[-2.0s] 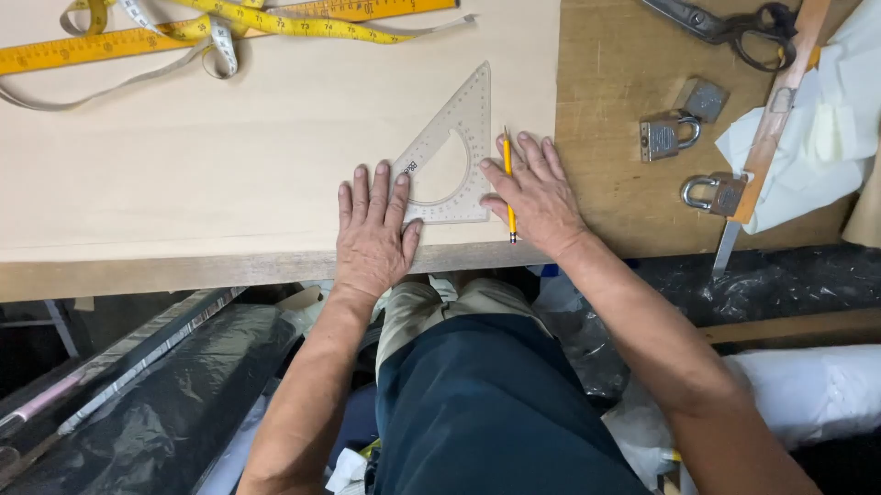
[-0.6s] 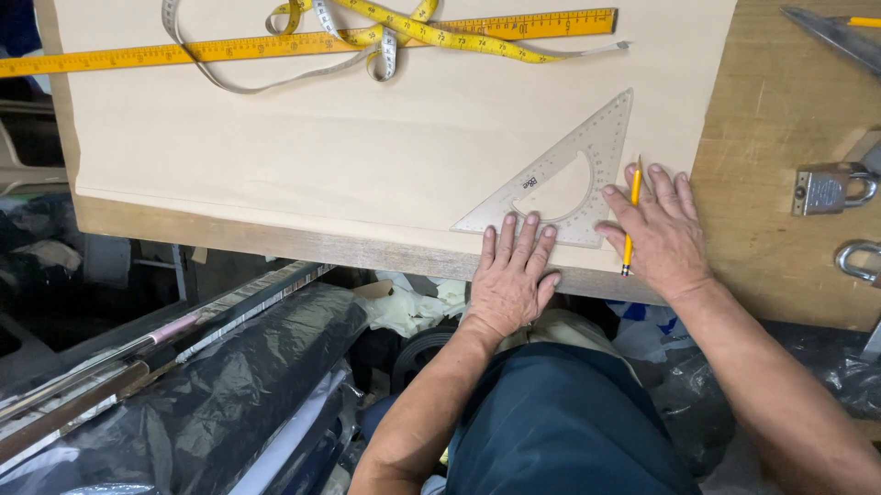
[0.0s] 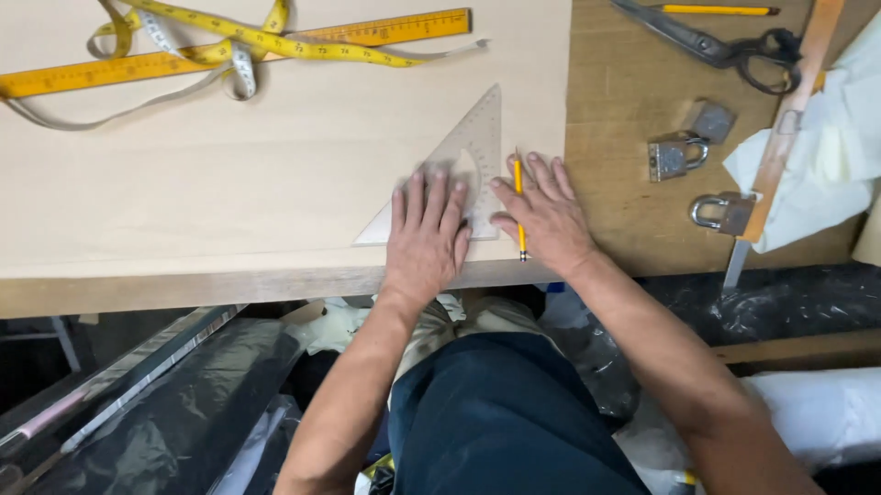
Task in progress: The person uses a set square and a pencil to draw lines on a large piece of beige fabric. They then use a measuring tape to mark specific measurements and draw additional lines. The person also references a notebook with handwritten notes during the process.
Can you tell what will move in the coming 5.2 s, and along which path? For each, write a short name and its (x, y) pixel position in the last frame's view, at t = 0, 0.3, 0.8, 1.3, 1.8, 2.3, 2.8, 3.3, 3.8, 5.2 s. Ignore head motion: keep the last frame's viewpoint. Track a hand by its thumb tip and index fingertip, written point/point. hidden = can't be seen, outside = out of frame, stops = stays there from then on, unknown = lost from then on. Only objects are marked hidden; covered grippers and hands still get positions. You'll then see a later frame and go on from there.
clear plastic set square: (452, 186) (456, 183) (454, 183) (455, 184) (449, 147) (455, 68) (459, 86) stops
yellow pencil: (519, 206) (523, 204) (525, 141) (530, 279) (552, 197) (542, 209) (543, 211) (564, 170) (555, 136) (534, 70)
long yellow ruler: (179, 62) (179, 62) (179, 62) (179, 62) (179, 62) (146, 19) (137, 41) stops
left hand: (471, 227)/(463, 183) (484, 206)/(481, 156) (479, 207)/(476, 156) (480, 206)/(478, 157) (476, 174)/(474, 122) (478, 110)/(474, 52) (480, 125)/(475, 67) stops
right hand: (492, 218)/(492, 181) (494, 219)/(496, 175) (514, 144)/(509, 107) (517, 278)/(507, 263) (532, 206)/(534, 165) (525, 211)/(533, 178) (524, 214)/(531, 182) (552, 172)/(548, 138) (548, 134)/(538, 108) (527, 74)/(523, 36)

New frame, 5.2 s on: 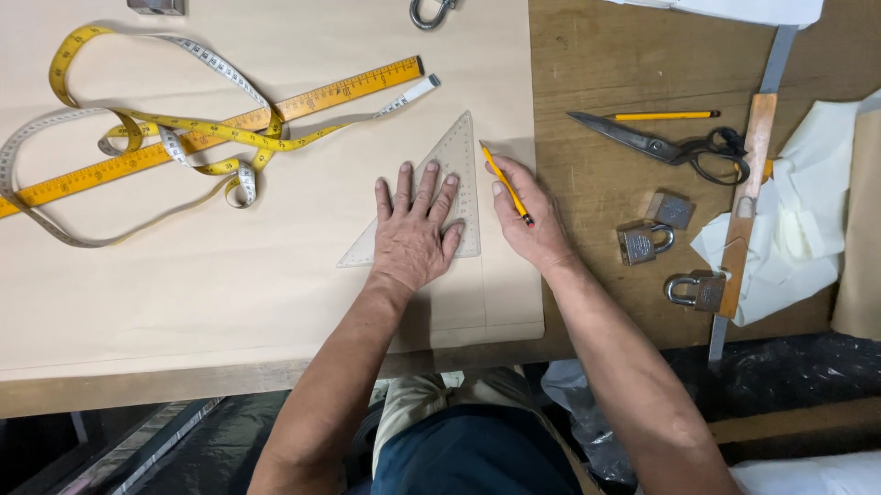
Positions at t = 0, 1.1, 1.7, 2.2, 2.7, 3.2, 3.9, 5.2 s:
clear plastic set square: (434, 206) hidden (433, 209) (436, 266) (556, 267) (614, 258) stops
yellow pencil: (505, 183) (492, 162) (520, 309) (539, 375) (583, 304) (629, 292) (381, 350) (352, 346)
yellow and white measuring tape: (227, 133) (227, 133) (227, 133) (227, 133) (227, 133) (227, 133) (227, 133) (202, 134)
metal padlock: (641, 243) (641, 243) (641, 243) (641, 243) (641, 243) (691, 235) stops
right hand: (499, 187)/(493, 156) (482, 166)/(478, 133) (511, 310)/(495, 302) (521, 382)/(515, 356) (553, 316)/(575, 281) (595, 296)/(626, 267) (378, 343)/(376, 335) (325, 357)/(320, 352)

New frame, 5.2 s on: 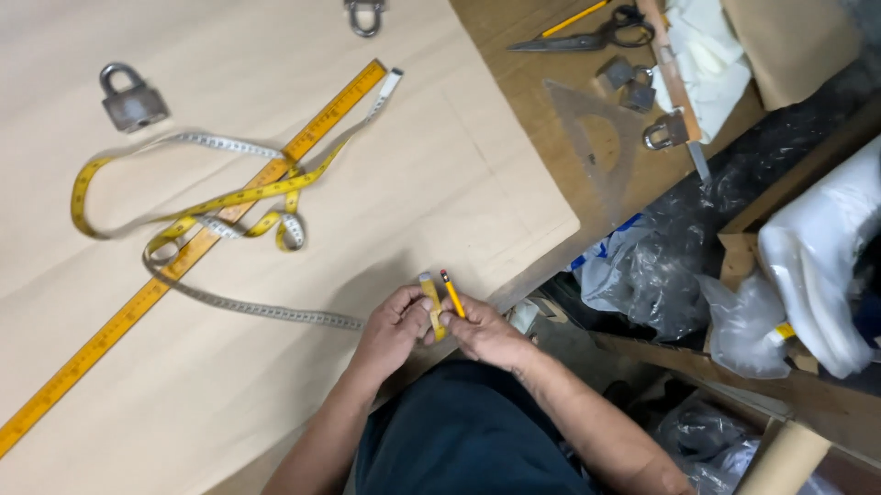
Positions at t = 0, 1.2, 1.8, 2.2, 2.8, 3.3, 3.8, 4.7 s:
yellow pencil: (454, 297) (559, 266) (557, 272) (570, 272) outside outside outside outside
yellow and white measuring tape: (241, 199) (328, 195) (321, 192) (333, 198) (323, 195) (308, 186) (308, 187) (315, 192)
left hand: (426, 300)/(434, 297) (478, 169)/(459, 131) (484, 171)/(469, 125) (492, 168)/(466, 125) (488, 174)/(460, 130) stops
right hand: (439, 316)/(432, 316) (551, 278)/(551, 288) (548, 285)/(550, 295) (564, 274)/(556, 265) outside outside outside outside

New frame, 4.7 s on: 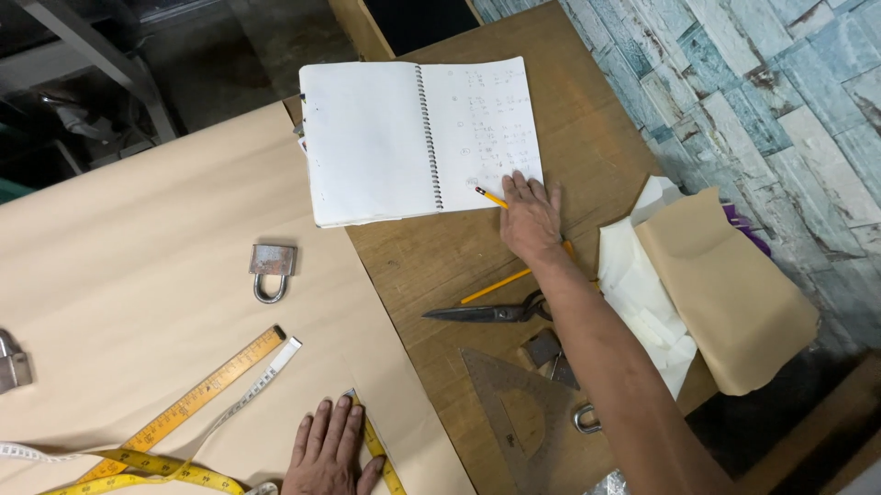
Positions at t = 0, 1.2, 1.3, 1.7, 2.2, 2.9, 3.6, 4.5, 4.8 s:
yellow pencil: (493, 198) (458, 195) (460, 196) (483, 202) (491, 208) (545, 449) outside outside outside
yellow and white measuring tape: (179, 470) (180, 473) (180, 473) (187, 474) (186, 474) (191, 486) (193, 489) (196, 475) (202, 473)
right hand: (505, 209)/(508, 179) (468, 210)/(473, 175) (469, 210)/(473, 176) (489, 213)/(500, 183) (496, 219)/(508, 188) (535, 433)/(513, 420) outside outside outside

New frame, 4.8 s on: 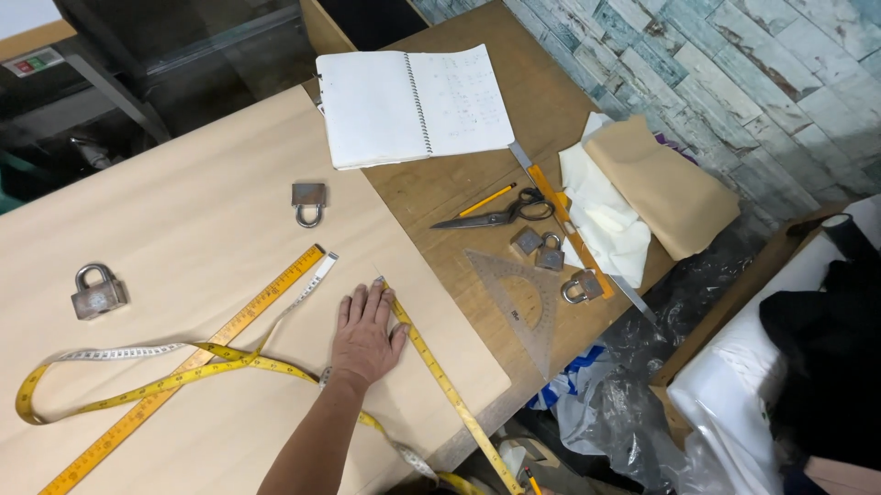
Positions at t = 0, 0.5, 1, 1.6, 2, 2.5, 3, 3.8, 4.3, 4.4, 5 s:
yellow pencil: (534, 484) (504, 444) (496, 438) (497, 435) (498, 436) (496, 436) (501, 433) stops
yellow and white measuring tape: (268, 363) (264, 370) (266, 372) (270, 371) (270, 367) (273, 367) (286, 368) (285, 367) (283, 366) (282, 367) (274, 367)
right hand: (500, 468)/(494, 469) (483, 446)/(478, 463) (483, 447)/(479, 447) (483, 442)/(483, 458) (483, 445)/(487, 468) (482, 442)/(484, 465) (488, 442)/(489, 458) stops

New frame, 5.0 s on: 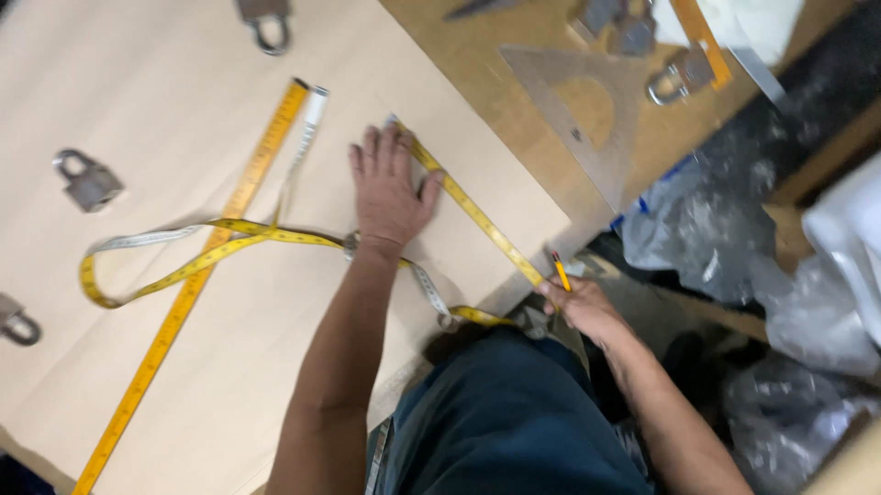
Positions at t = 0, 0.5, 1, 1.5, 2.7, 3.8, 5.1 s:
yellow pencil: (562, 272) (560, 272) (653, 254) (464, 116) (424, 91) (487, 207) (402, 156)
left hand: (441, 174)/(408, 132) (443, 177)/(410, 135) (444, 174)/(409, 134) (445, 176)/(410, 133) (447, 176)/(411, 133) (332, 207)/(304, 162) (353, 154)/(354, 156)
right hand: (543, 287)/(541, 295) (539, 285)/(541, 293) (653, 226)/(612, 229) (445, 120)/(430, 112) (402, 102)/(391, 106) (474, 211)/(458, 187) (396, 171)/(379, 138)

